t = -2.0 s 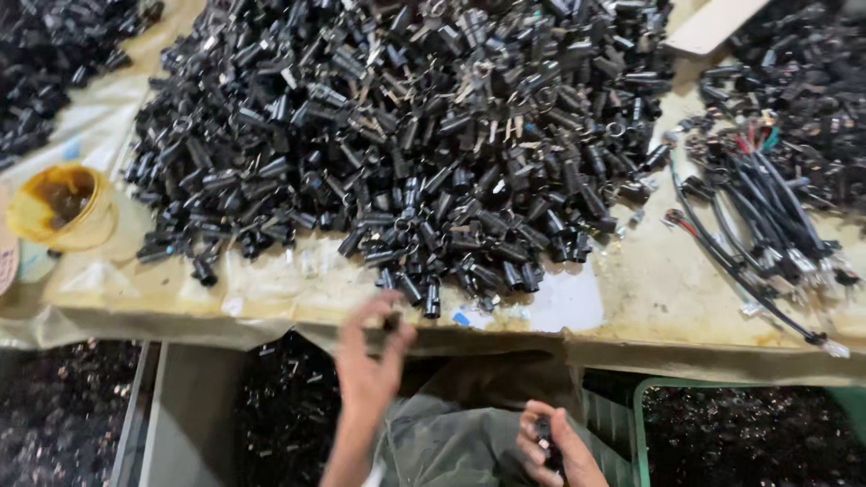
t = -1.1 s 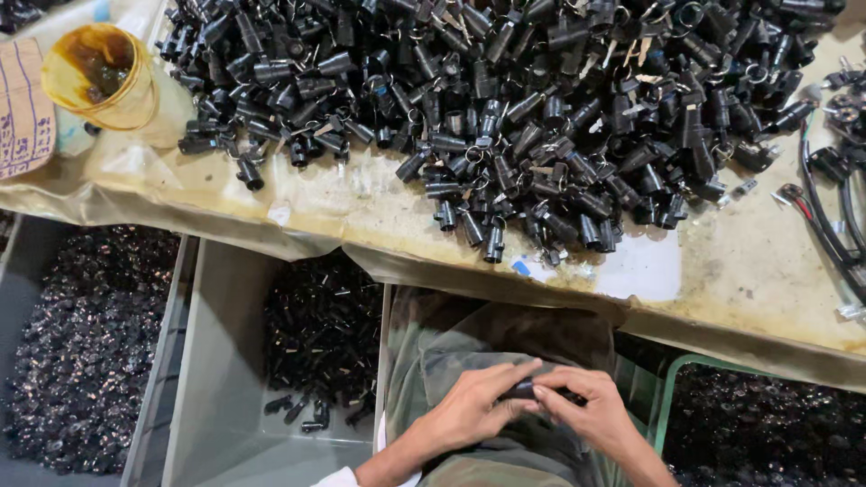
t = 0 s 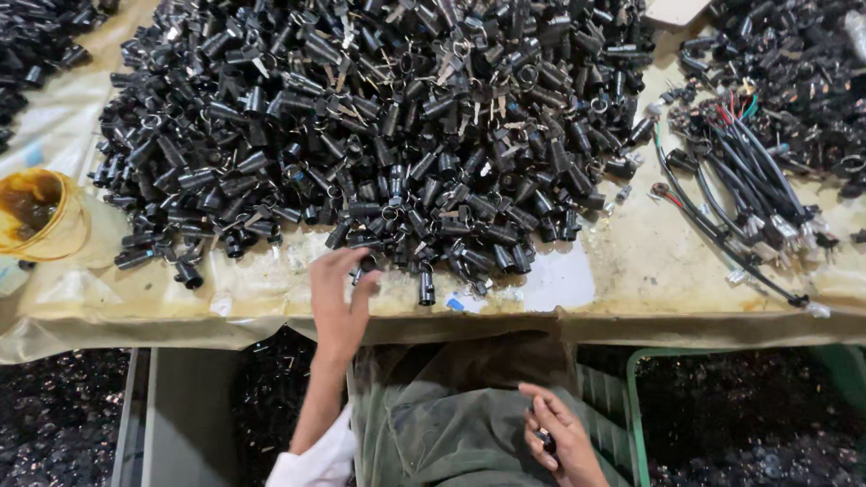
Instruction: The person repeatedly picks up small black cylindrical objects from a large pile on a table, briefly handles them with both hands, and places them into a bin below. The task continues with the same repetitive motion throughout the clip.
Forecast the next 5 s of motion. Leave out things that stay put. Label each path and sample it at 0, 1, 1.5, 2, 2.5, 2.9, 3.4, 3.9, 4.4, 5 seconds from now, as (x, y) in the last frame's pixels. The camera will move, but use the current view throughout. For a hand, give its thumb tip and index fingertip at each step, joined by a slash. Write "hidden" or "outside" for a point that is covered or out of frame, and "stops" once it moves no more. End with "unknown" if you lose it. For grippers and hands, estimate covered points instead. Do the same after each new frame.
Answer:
black lock cylinder: (367, 265) (482, 420) (408, 418) hidden hidden hidden hidden hidden hidden hidden
black lock cylinder: (365, 276) (365, 276) (365, 276) (365, 276) (334, 286) (477, 409) (483, 422) hidden hidden hidden
black lock cylinder: (365, 243) (365, 243) (365, 243) (365, 243) (365, 243) (365, 243) (365, 243) (365, 243) (369, 258) (374, 319)
handful of small black switch parts: (545, 440) (525, 424) (515, 411) (531, 412) (548, 429) (540, 413) (535, 422) (514, 422) (513, 420) (529, 437)
left hand: (380, 278)/(368, 256) (483, 441)/(484, 393) (396, 409)/(404, 400) (366, 301)/(334, 288) (359, 285)/(335, 274) (498, 434)/(493, 377) (499, 445)/(495, 390) (354, 405)/(353, 396) (374, 267)/(356, 249) (386, 333)/(369, 310)
right hand: (542, 399)/(526, 391) (502, 424)/(501, 414) (512, 401)/(501, 395) (518, 410)/(507, 409) (553, 416)/(516, 412) (517, 413)/(520, 408) (507, 424)/(506, 416) (524, 401)/(502, 393) (521, 404)/(496, 399) (533, 422)/(512, 414)

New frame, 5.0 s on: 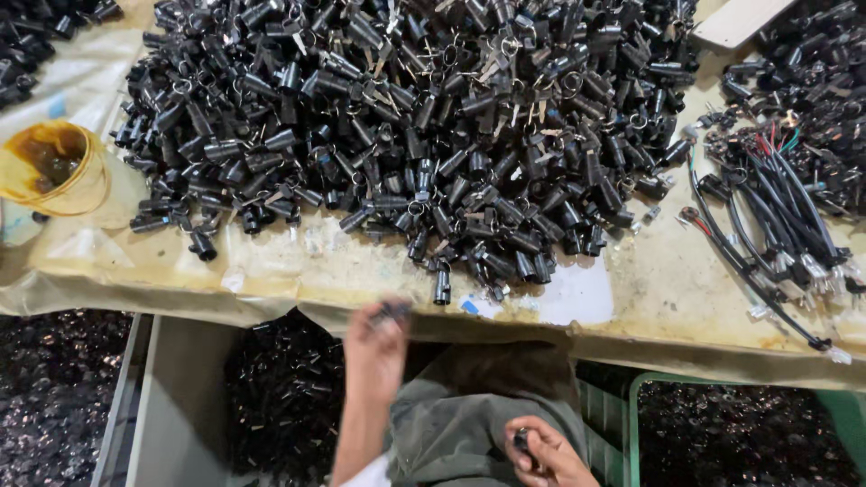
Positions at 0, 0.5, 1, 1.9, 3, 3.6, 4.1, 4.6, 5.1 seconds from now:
black lock cylinder: (391, 313) (486, 410) (488, 427) hidden hidden hidden hidden hidden hidden
black lock cylinder: (441, 287) (441, 287) (441, 287) (437, 287) (491, 418) (366, 349) hidden hidden hidden
black lock cylinder: (418, 243) (418, 243) (418, 243) (418, 243) (418, 243) (418, 243) (410, 234) (474, 414) (496, 408)
handful of small black switch parts: (525, 446) (537, 407) (536, 424) (515, 421) (534, 419) (506, 426) (544, 431) (519, 431) hidden
left hand: (394, 327)/(380, 302) (498, 431)/(498, 388) (500, 442)/(499, 401) (451, 289)/(435, 270) (497, 438)/(498, 387) (375, 328)/(366, 317) (415, 247)/(397, 227) (497, 436)/(493, 384) (499, 430)/(502, 376)
right hand: (530, 432)/(510, 421) (518, 408)/(523, 405) (504, 421)/(503, 419) (504, 422)/(501, 392) (507, 418)/(505, 412) (508, 409)/(493, 397) (513, 416)/(508, 389) (518, 413)/(517, 404) (517, 414)/(516, 407)

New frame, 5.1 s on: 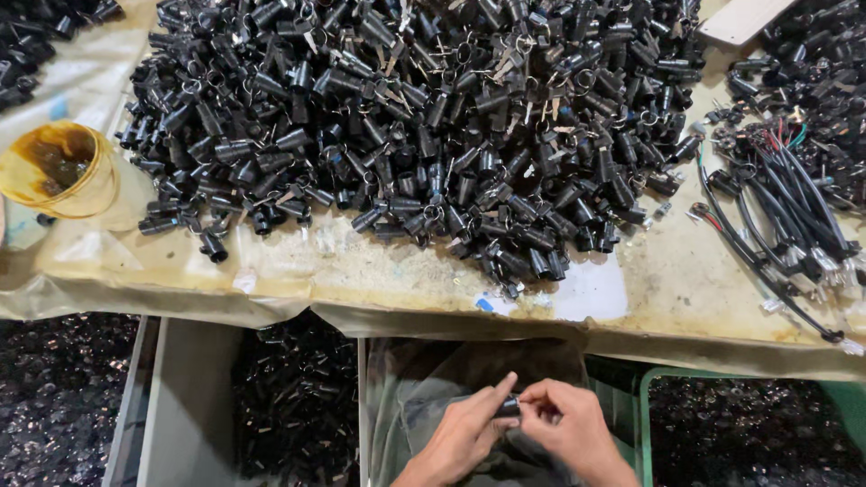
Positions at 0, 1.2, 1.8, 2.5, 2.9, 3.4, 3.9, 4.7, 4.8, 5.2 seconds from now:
black lock cylinder: hidden hidden hidden hidden hidden (468, 286) (461, 383) (482, 413) (496, 424) (498, 427)
handful of small black switch parts: hidden hidden hidden (658, 415) (704, 432) (539, 436) (535, 440) (533, 438) (539, 434) (544, 425)
left hand: (509, 428)/(512, 374) (439, 161)/(401, 122) (442, 215)/(416, 212) (465, 234)/(460, 208) (479, 242)/(478, 214) (472, 293)/(452, 275) (489, 392)/(464, 362) (503, 439)/(503, 391) (510, 445)/(512, 393) (501, 443)/(506, 391)
right hand: (526, 412)/(524, 405) (624, 405)/(635, 402) (615, 400)/(608, 415) (670, 369)/(654, 368) (720, 407)/(702, 383) (568, 410)/(537, 393) (539, 405)/(519, 409) (529, 425)/(520, 421) (527, 422)/(527, 420) (518, 428)/(517, 423)

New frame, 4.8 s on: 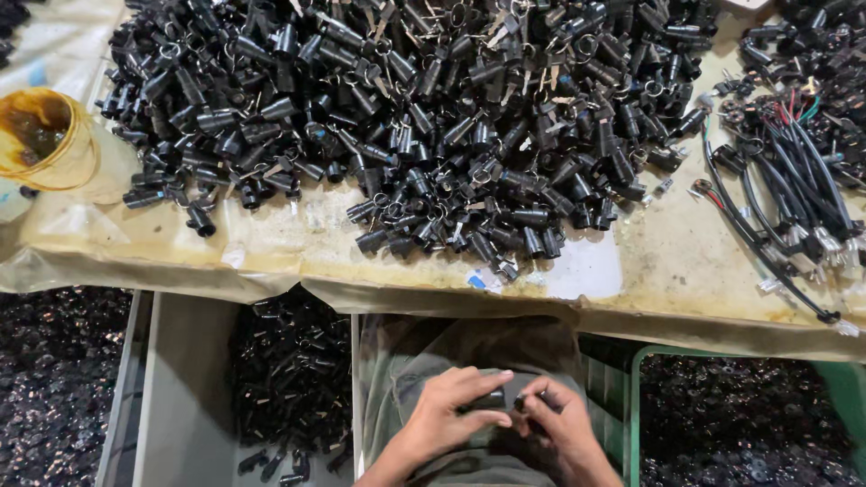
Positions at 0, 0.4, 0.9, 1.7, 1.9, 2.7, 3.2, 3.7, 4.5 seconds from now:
black lock cylinder: (489, 400) (491, 403) (413, 373) hidden hidden hidden hidden hidden hidden
black lock cylinder: (402, 245) (402, 245) (402, 245) (407, 255) (399, 243) (486, 389) (470, 396) hidden hidden
black lock cylinder: (371, 241) (371, 241) (371, 241) (371, 241) (371, 241) (371, 241) (371, 241) (371, 241) (452, 340)
handful of small black switch parts: (532, 410) (537, 401) (526, 386) (533, 421) (522, 418) (535, 390) (521, 387) (521, 419) (532, 414)
left hand: (502, 421)/(505, 370) (493, 419)/(499, 368) (420, 369)/(414, 361) (410, 263)/(398, 237) (414, 254)/(390, 235) (498, 409)/(497, 357) (481, 395)/(473, 375) (329, 332)/(310, 321) (472, 354)/(458, 322)
right hand: (521, 398)/(520, 396) (511, 403)/(510, 398) (532, 378)/(518, 376) (540, 398)/(516, 395) (529, 405)/(509, 397) (506, 393)/(504, 385) (501, 379)/(496, 378) (523, 378)/(498, 380) (515, 409)/(516, 404)

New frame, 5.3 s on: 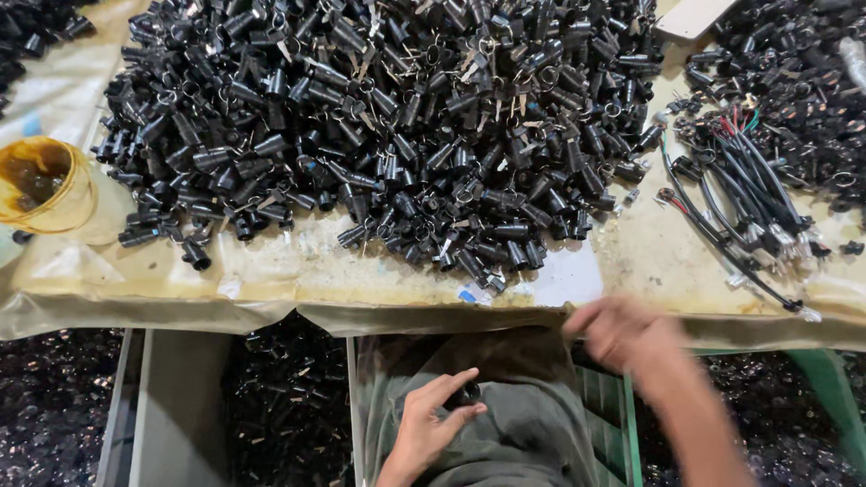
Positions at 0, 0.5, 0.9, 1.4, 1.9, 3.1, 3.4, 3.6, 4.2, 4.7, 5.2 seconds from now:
black lock cylinder: (464, 394) (465, 378) (479, 408) (473, 402) (453, 402) (487, 383) (486, 408) (417, 381) hidden hidden hidden
black lock cylinder: hidden hidden hidden hidden hidden hidden hidden hidden (405, 256) (410, 305) (488, 415)
handful of small black switch parts: (522, 420) (518, 414) (527, 403) (542, 384) (583, 350) (532, 378) (532, 409) (516, 390) (526, 434) (509, 430) (532, 409)
left hand: (480, 408)/(473, 369) (477, 395)/(472, 355) (491, 429)/(490, 374) (489, 421)/(480, 369) (475, 412)/(463, 368) (491, 399)/(495, 346) (492, 428)/(495, 381) (424, 385)/(415, 367) (419, 261)/(405, 242) (428, 314)/(405, 295) (493, 431)/(492, 371)
right hand: (601, 316)/(591, 311) (524, 392)/(507, 389) (505, 416)/(507, 410) (534, 370)/(532, 363) (593, 319)/(587, 313) (510, 386)/(509, 374) (500, 409)/(496, 402) (522, 380)/(509, 374) (520, 404)/(497, 397) (515, 419)/(499, 410) (505, 419)/(508, 408)

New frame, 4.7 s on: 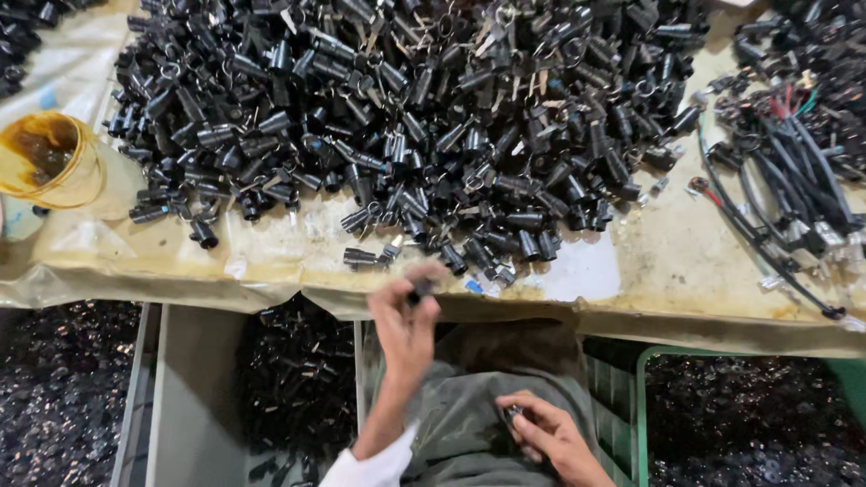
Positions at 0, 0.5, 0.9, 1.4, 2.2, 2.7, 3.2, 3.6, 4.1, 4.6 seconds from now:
black lock cylinder: (419, 289) (496, 402) (500, 398) (371, 362) hidden hidden hidden hidden hidden hidden
black lock cylinder: (360, 257) (360, 257) (360, 257) (360, 257) (369, 255) (370, 246) (368, 238) (371, 237) (367, 238) (426, 342)
handful of small black switch parts: (517, 417) (542, 398) (543, 397) (516, 385) hidden hidden hidden hidden hidden hidden
handful of small black switch parts: hidden hidden hidden hidden hidden hidden hidden hidden (678, 391) (623, 420)
left hand: (438, 300)/(415, 280) (500, 419)/(502, 360) (496, 415)/(499, 359) (392, 363)/(382, 351) (378, 261)/(363, 247) (391, 241)/(379, 232) (387, 241)/(374, 221) (391, 238)/(378, 220) (385, 239)/(377, 223) (446, 347)/(437, 320)
right hand: (524, 406)/(508, 396) (514, 406)/(517, 395) (524, 398)/(522, 387) (515, 398)/(502, 379) (575, 362)/(574, 344) (743, 348)/(790, 347) (625, 363)/(643, 346) (635, 341)/(614, 351) (710, 350)/(699, 357) (643, 397)/(622, 378)

